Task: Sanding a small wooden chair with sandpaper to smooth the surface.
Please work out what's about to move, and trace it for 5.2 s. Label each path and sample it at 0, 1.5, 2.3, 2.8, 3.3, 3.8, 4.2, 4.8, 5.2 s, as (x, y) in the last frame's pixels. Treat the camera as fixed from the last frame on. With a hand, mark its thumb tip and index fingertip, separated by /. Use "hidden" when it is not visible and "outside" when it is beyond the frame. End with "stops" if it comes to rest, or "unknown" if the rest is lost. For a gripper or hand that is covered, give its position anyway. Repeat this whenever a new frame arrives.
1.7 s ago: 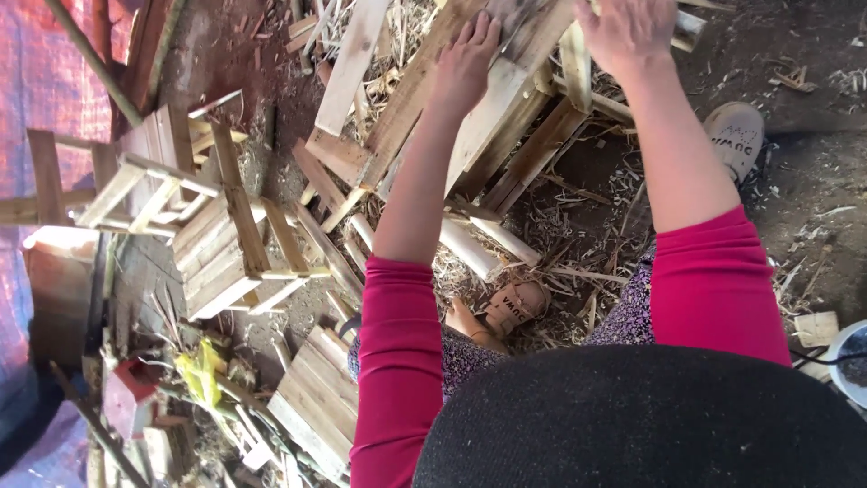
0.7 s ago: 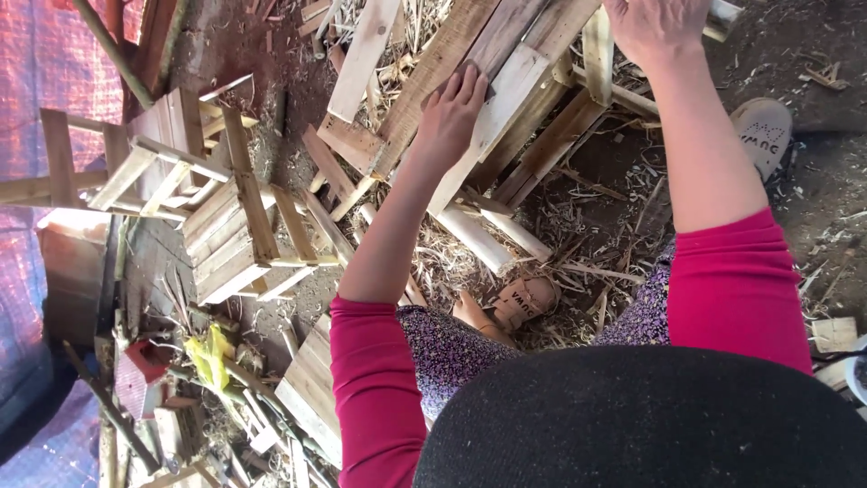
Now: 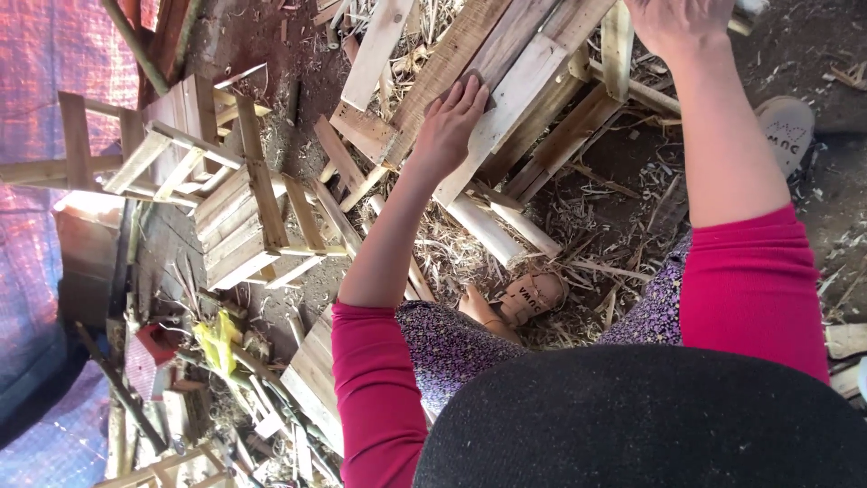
small brown piece of sandpaper: (459, 92) (435, 100) (429, 148) (395, 176) (388, 177) (379, 178) (383, 183) (381, 183) (391, 178)
left hand: (459, 126)/(488, 81) (443, 121)/(456, 85) (430, 177)/(451, 134) (422, 194)/(419, 155) (395, 190)/(377, 164) (361, 184)/(324, 173) (388, 196)/(371, 176) stops

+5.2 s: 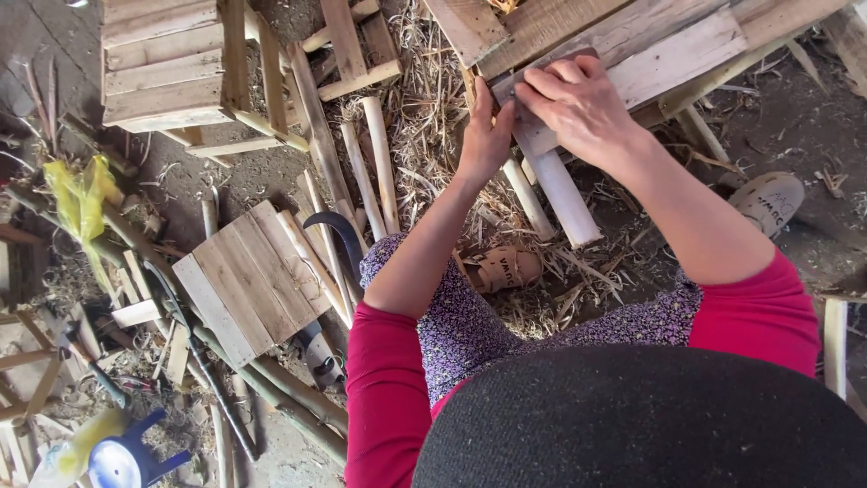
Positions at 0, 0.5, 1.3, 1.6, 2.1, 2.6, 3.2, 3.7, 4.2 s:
small brown piece of sandpaper: (549, 84) (543, 92) (536, 92) (542, 90) (540, 87) (539, 92) (562, 99) (584, 107) (588, 110)
right hand: (556, 94)/(530, 81) (563, 91)/(532, 94) (544, 86)/(521, 91) (552, 88)/(526, 96) (545, 87)/(525, 95) (543, 86)/(524, 92) (562, 87)/(540, 97) (575, 108)/(552, 119) (580, 123)/(573, 115)

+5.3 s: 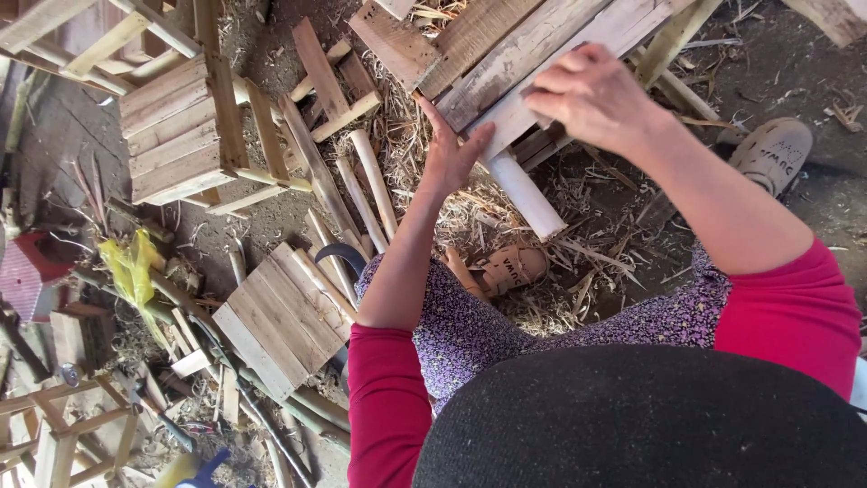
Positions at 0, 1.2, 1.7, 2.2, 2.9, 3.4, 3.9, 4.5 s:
small brown piece of sandpaper: (546, 104) (565, 90) (568, 98) (605, 46) (604, 81) (586, 104) (606, 77) (619, 60)
right hand: (548, 96)/(531, 100) (582, 83)/(556, 81) (589, 76)/(559, 92) (619, 37)/(604, 42) (626, 78)/(597, 74) (600, 95)/(586, 95) (597, 76)/(595, 79) (632, 47)/(621, 60)

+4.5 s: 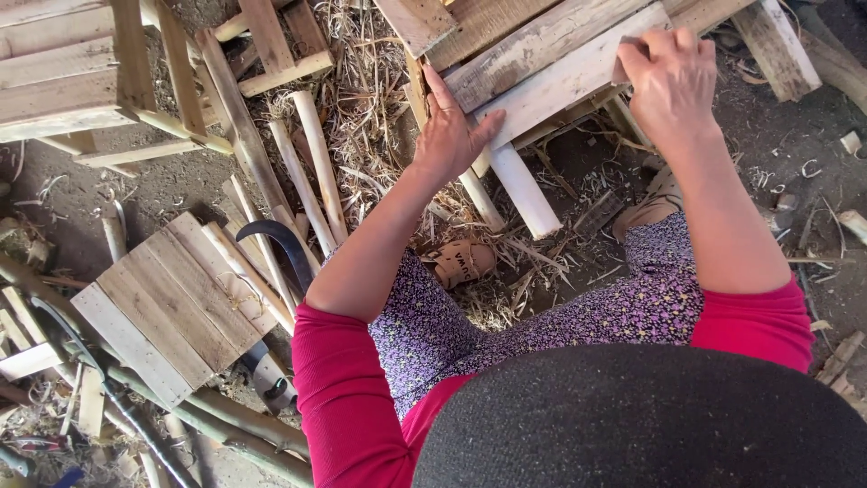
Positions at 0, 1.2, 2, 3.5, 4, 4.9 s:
small brown piece of sandpaper: (627, 60) (631, 47) (652, 69) (655, 67) (624, 86) (637, 57)
right hand: (642, 50)/(629, 61) (633, 39)/(625, 53) (663, 53)/(654, 69) (666, 54)/(658, 65) (640, 65)/(632, 69) (646, 55)/(634, 54)

